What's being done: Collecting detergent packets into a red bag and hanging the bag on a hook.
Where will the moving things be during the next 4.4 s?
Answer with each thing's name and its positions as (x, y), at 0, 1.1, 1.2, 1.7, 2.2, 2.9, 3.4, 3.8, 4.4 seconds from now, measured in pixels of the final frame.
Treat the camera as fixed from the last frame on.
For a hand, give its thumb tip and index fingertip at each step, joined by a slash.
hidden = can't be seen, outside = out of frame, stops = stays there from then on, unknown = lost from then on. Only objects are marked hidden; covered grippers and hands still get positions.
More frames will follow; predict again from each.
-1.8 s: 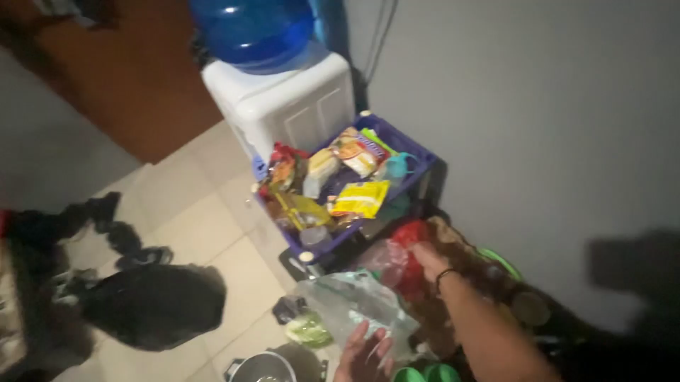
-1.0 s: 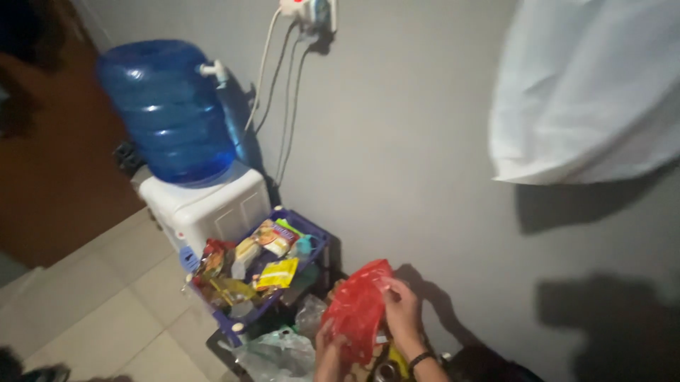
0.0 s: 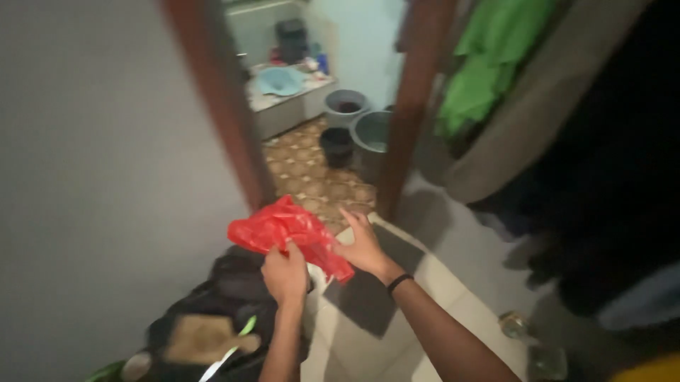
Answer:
red plastic bag: (289, 233) (342, 136) (341, 129) (314, 81) (297, 85) (283, 51) (292, 54) (302, 55) (301, 62)
left hand: (290, 240)/(285, 247) (316, 124)/(311, 128) (312, 112)/(308, 116) (296, 69)/(293, 76) (278, 42)/(277, 49) (271, 42)/(270, 35) (281, 46)/(281, 43) (295, 53)/(294, 51) (294, 69)/(293, 65)
right hand: (330, 246)/(341, 209) (371, 122)/(372, 125) (369, 112)/(369, 114) (324, 68)/(322, 61) (294, 101)/(292, 110) (282, 47)/(282, 49) (303, 49)/(306, 49) (315, 50)/(315, 49) (314, 56)/(313, 53)

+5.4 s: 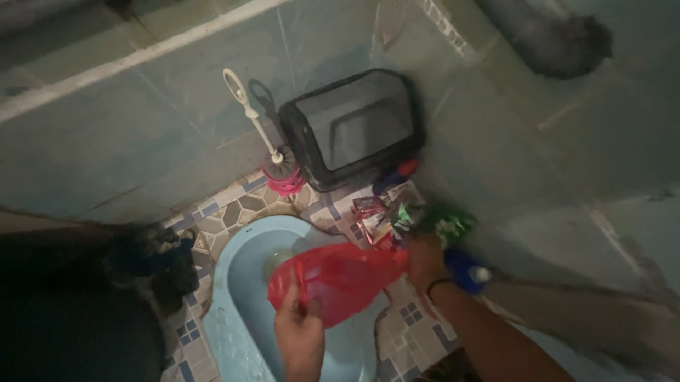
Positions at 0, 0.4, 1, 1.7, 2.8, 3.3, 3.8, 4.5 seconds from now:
red plastic bag: (335, 279) (336, 289) (342, 286) (335, 284) (347, 300) (352, 298) (363, 290) (428, 312)
bright green detergent packet: (441, 225) (431, 224) (409, 231) (289, 209) stops
red and white detergent packet: (380, 226) (380, 226) (380, 226) (380, 226) (380, 226) (379, 220) (420, 184) (386, 313)
left hand: (316, 300)/(295, 272) (313, 311)/(292, 281) (316, 308)/(297, 278) (320, 307)/(299, 275) (311, 313)/(294, 289) (316, 313)/(298, 289) (332, 312)/(316, 283) (364, 278)/(380, 268)
right hand: (414, 249)/(413, 244) (401, 272)/(406, 248) (422, 243)/(432, 213) (322, 191)/(312, 189) (394, 237)/(405, 212) (387, 241)/(403, 225) (413, 207)/(420, 178) (389, 268)/(395, 255)

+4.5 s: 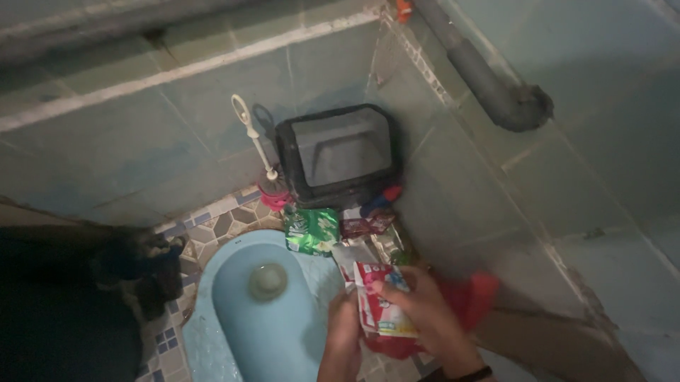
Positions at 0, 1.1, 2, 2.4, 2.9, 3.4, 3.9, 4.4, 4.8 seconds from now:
red plastic bag: (409, 324) (310, 301) (323, 297) (346, 295) (352, 288) (344, 289) (344, 295) (335, 312) (333, 307)
red and white detergent packet: (382, 299) (390, 279) (335, 295) (345, 288) (350, 278) (340, 281) hidden hidden hidden
small olive-green sachet: (404, 258) hidden hidden hidden hidden (394, 246) (338, 291) hidden hidden
left hand: (358, 291)/(372, 284) (323, 296)/(322, 274) (320, 303)/(321, 282) (321, 296)/(323, 273) (324, 292)/(324, 268) (316, 288)/(314, 270) (313, 282)/(315, 268) (305, 304)/(302, 285) (304, 297)/(300, 279)
right hand: (381, 282)/(386, 273) (383, 304)/(376, 285) (384, 278)/(379, 272) (393, 279)/(392, 269) (393, 277)/(396, 269) (410, 253)/(413, 246) (354, 300)/(356, 294) (341, 294)/(340, 292) (366, 261)/(377, 257)

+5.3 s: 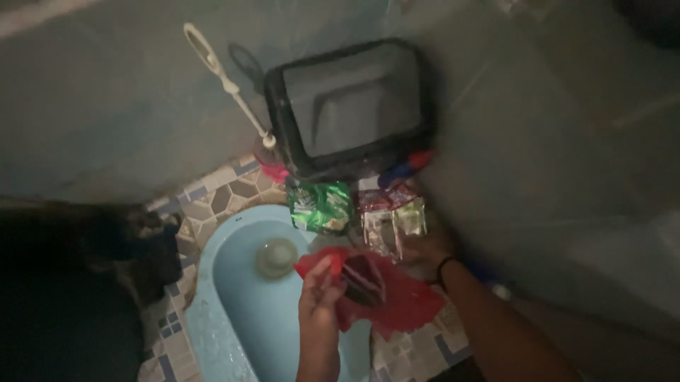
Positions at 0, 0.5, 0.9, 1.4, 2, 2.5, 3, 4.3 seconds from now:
red plastic bag: (370, 291) (367, 305) (371, 302) (361, 308) (349, 324) (357, 323) (358, 305) (354, 270)
silver-green foil sachet strip: (393, 228) (581, 289) hidden hidden hidden hidden hidden hidden
pink and orange sachet pair: (386, 197) (386, 197) (386, 197) (386, 197) (386, 197) (386, 197) (386, 197) (369, 190)
left hand: (338, 288)/(332, 261) (327, 298)/(321, 276) (332, 296)/(324, 272) (330, 294)/(328, 272) (332, 301)/(327, 279) (337, 297)/(331, 273) (325, 293)/(320, 271) (325, 260)/(320, 233)
right hand: (402, 242)/(405, 247) (413, 252)/(418, 247) (485, 294)/(488, 279) (419, 325)/(417, 305) (361, 328)/(364, 306) (350, 327)/(338, 304) (395, 234)/(392, 231) (375, 209)/(392, 191)

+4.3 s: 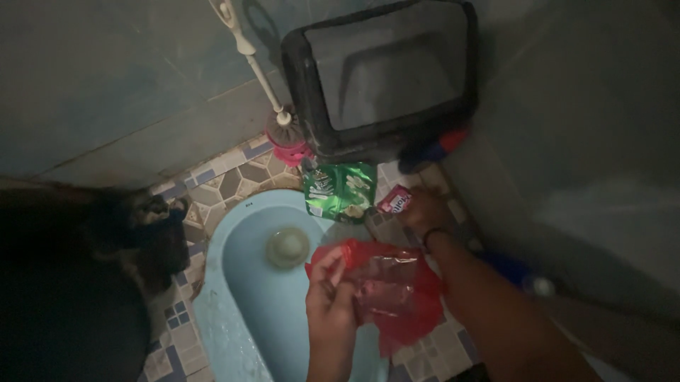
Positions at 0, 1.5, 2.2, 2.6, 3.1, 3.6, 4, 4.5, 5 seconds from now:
red plastic bag: (380, 292) (385, 307) (408, 282) hidden hidden hidden hidden hidden hidden
pink and orange sachet pair: (397, 201) (411, 321) hidden hidden hidden hidden hidden hidden hidden
left hand: (349, 280)/(342, 248) (331, 287)/(324, 262) (339, 267)/(340, 238) unknown
right hand: (393, 215)/(412, 197) (365, 332)/(357, 303) (477, 301)/(457, 279) unknown

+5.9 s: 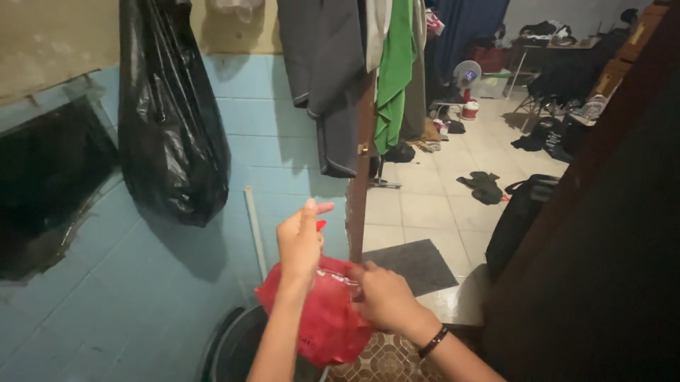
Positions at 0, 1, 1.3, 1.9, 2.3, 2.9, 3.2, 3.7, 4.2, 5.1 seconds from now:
red plastic bag: (322, 311) (333, 325) (336, 324) (376, 321) (336, 307) (353, 313) (359, 295) (360, 311) (349, 308) (350, 286)
left hand: (309, 203)/(331, 208) (289, 208)/(312, 209) (287, 208)/(310, 209) (367, 268)/(375, 264) (357, 229)/(364, 258) (357, 250)/(370, 229) (346, 268)/(360, 227) (352, 264)/(358, 250) (349, 246)/(344, 259) (318, 231)/(312, 236)
right hand: (354, 306)/(344, 283) (367, 319)/(355, 284) (408, 337)/(391, 320) (360, 255)/(358, 251) (358, 285)/(363, 255) (367, 259)/(368, 255) (366, 241)/(362, 244) (363, 250)/(357, 258) (356, 266)/(357, 250) (386, 256)/(395, 264)

